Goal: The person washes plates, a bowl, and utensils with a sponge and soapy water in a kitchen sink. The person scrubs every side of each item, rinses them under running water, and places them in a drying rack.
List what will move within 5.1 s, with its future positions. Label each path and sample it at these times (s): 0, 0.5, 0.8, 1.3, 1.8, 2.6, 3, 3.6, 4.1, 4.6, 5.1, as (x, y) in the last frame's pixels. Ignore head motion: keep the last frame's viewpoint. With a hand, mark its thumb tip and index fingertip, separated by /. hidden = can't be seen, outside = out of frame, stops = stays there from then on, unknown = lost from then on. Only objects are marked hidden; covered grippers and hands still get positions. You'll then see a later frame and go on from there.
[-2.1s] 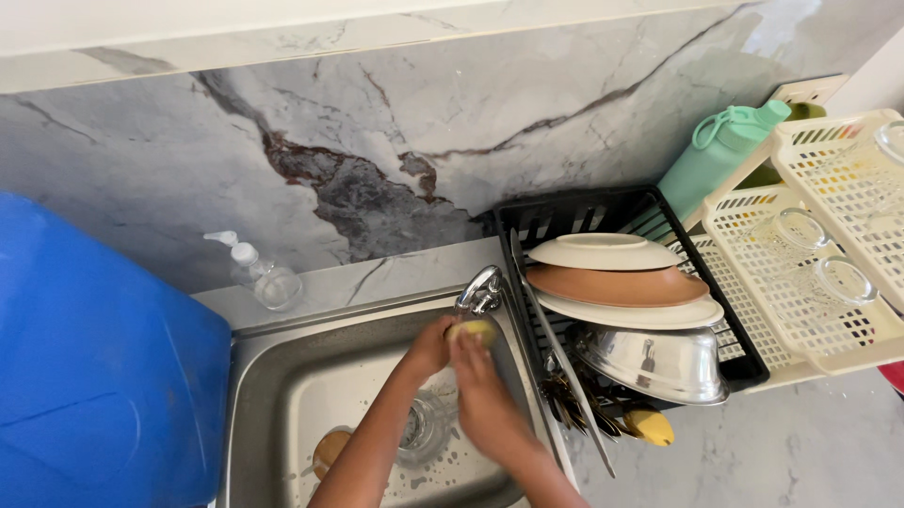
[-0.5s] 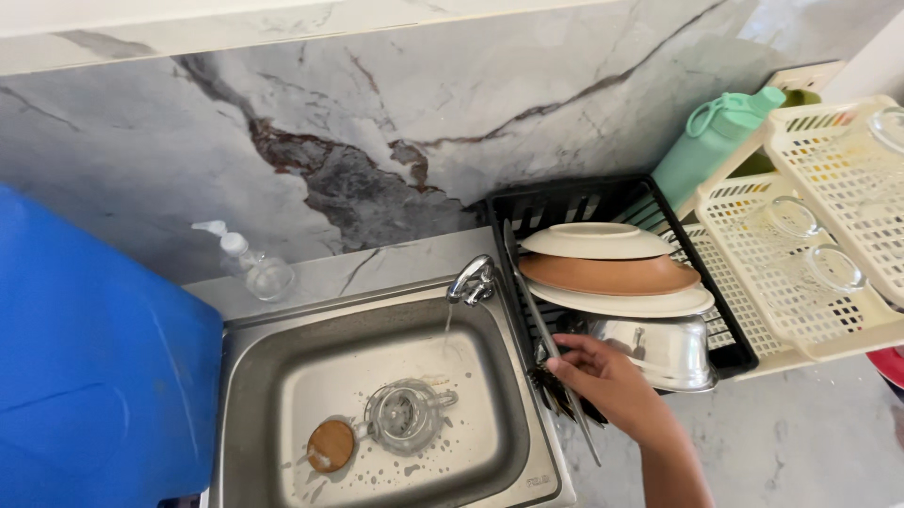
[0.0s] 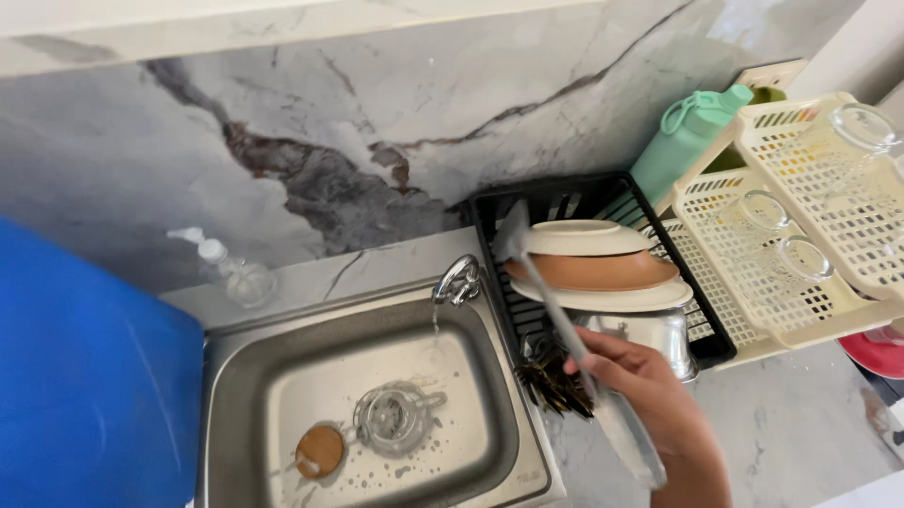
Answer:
round yellow sponge: hidden outside (303, 448) (337, 379) (302, 368) (342, 396) (465, 471) (364, 459) (455, 497) (343, 487) (343, 480)
metal spatula with grey handle: (572, 339) (442, 380) (425, 427) (430, 433) (426, 440) (454, 443) (425, 427) (419, 469) (397, 455) (482, 431) (490, 407)
right hand: (585, 368)/(565, 351) (497, 488)/(474, 474) (472, 490)/(478, 472) (481, 496)/(487, 474) (478, 504)/(483, 480) (490, 498)/(503, 476) outside outside (481, 471)/outside (526, 476)/outside (514, 468)/(529, 445)

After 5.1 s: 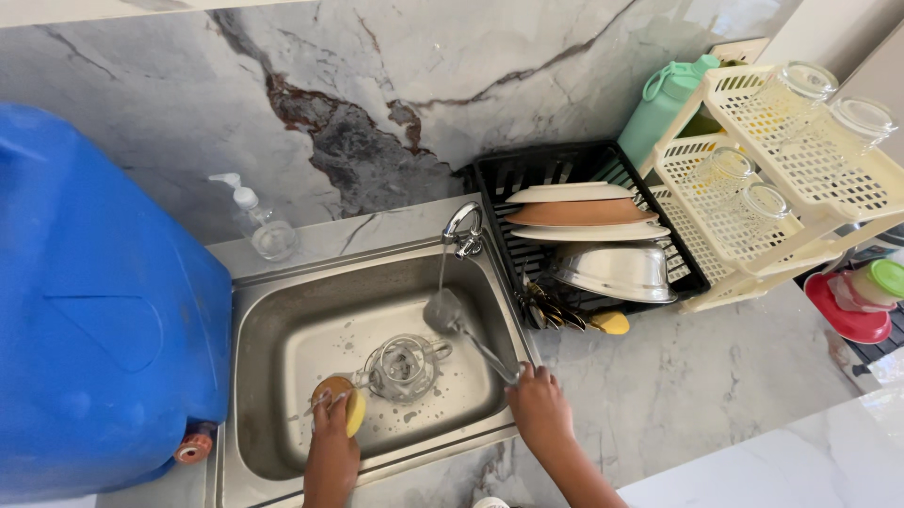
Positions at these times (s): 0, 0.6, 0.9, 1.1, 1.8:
right hand: (509, 399)/(523, 380) (447, 393)/(458, 367) (441, 400)/(444, 386) (496, 420)/(488, 411) (610, 353)/(642, 338)

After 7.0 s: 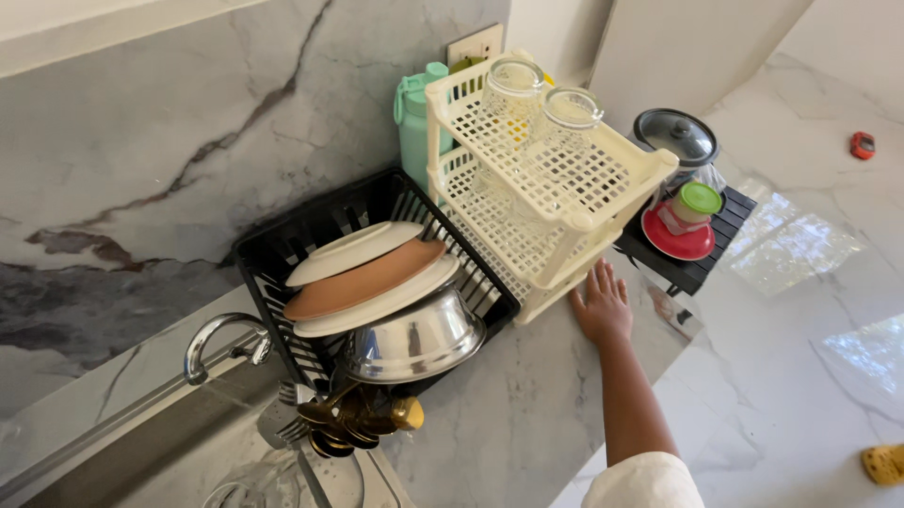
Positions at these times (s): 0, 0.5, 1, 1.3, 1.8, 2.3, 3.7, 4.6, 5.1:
white plate with purple floral pattern: (353, 251) (353, 251) (353, 251) (353, 251) (353, 251) (353, 251) (353, 251) (351, 251) (311, 239)
right hand: (570, 296)/(589, 272) (495, 352)/(528, 324) (415, 432)/(444, 405) (362, 484)/(373, 432) outside/(338, 491) outside outside (305, 302)/(328, 256) (326, 251)/(291, 235)

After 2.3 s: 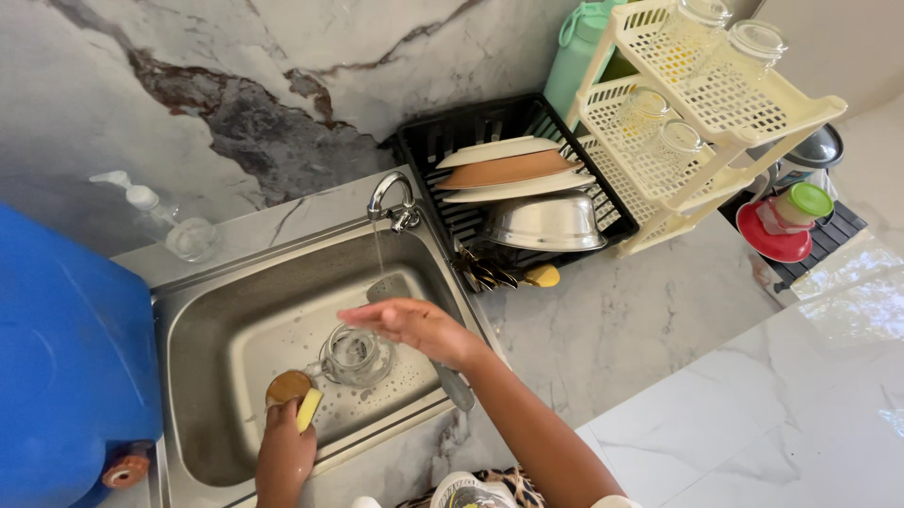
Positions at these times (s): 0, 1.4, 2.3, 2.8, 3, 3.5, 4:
white plate with purple floral pattern: (497, 151) (497, 151) (495, 152) (464, 134) (402, 102) (345, 314) (367, 285)
right hand: (384, 324)/(349, 323) (496, 351)/(473, 329) (458, 180)/(479, 150) (486, 139)/(458, 122) (466, 132)/(432, 83) (394, 309)/(397, 309) (414, 297)/(416, 294)

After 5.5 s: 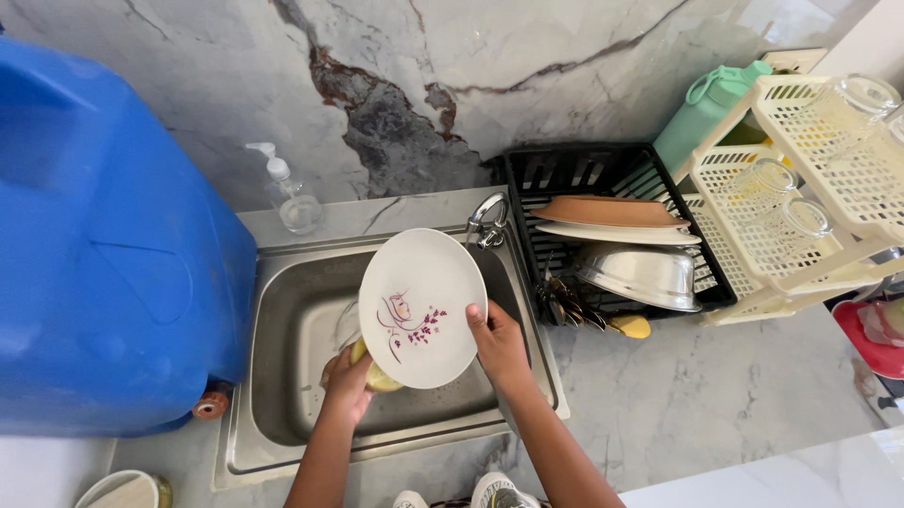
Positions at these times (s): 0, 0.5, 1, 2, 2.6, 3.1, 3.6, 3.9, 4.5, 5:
round yellow sponge: (370, 370) (356, 327) (357, 340) (369, 330) (450, 302) (426, 299) (418, 299) (389, 316) (350, 295) (400, 329)
white plate with purple floral pattern: (422, 308) (438, 322) (454, 289) (429, 326) (404, 338) (391, 343) (398, 332) (438, 313) (433, 321) (433, 332)
left hand: (380, 355)/(372, 348) (362, 326)/(349, 324) (347, 337)/(340, 335) (384, 349)/(374, 331) (454, 331)/(458, 322) (431, 319)/(411, 278) (430, 325)/(419, 287) (407, 350)/(402, 306) (389, 343)/(381, 297) (418, 354)/(433, 321)
right hand: (472, 315)/(463, 324) (502, 315)/(479, 328) (527, 307)/(507, 303) (477, 324)/(460, 327) (452, 335)/(443, 351) (437, 339)/(439, 355) (436, 342)/(432, 324) (492, 330)/(489, 346) (492, 331)/(460, 324) (501, 315)/(506, 305)

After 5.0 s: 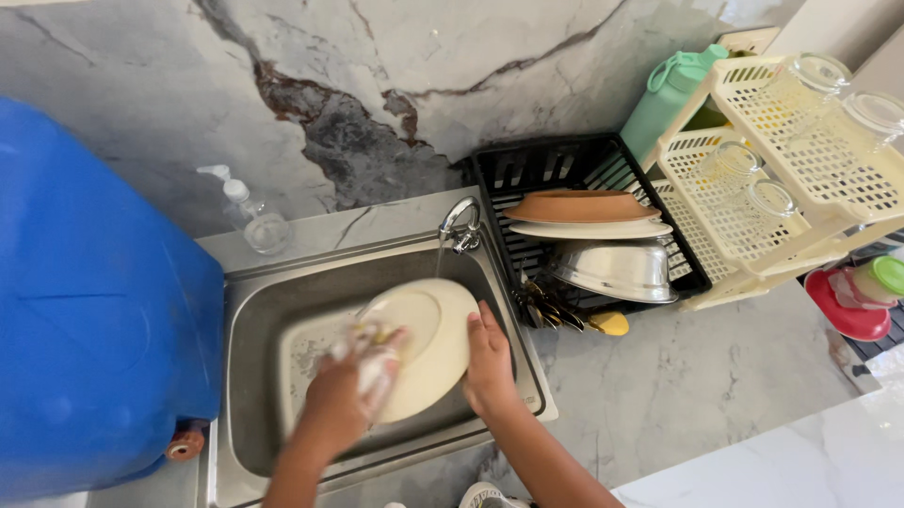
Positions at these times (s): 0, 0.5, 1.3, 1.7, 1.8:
round yellow sponge: (373, 350) (351, 308) (304, 396) (309, 403) (310, 404)
white plate with purple floral pattern: (410, 347) (403, 346) (350, 348) (327, 354) (322, 355)
left hand: (393, 375)/(407, 338) (352, 310)/(357, 281) (314, 377)/(302, 380) (302, 385)/(296, 393) (301, 383)/(302, 389)
right hand: (477, 324)/(483, 312) (459, 334)/(444, 307) (413, 402)/(397, 383) (525, 310)/(509, 292) (562, 242)/(559, 226)

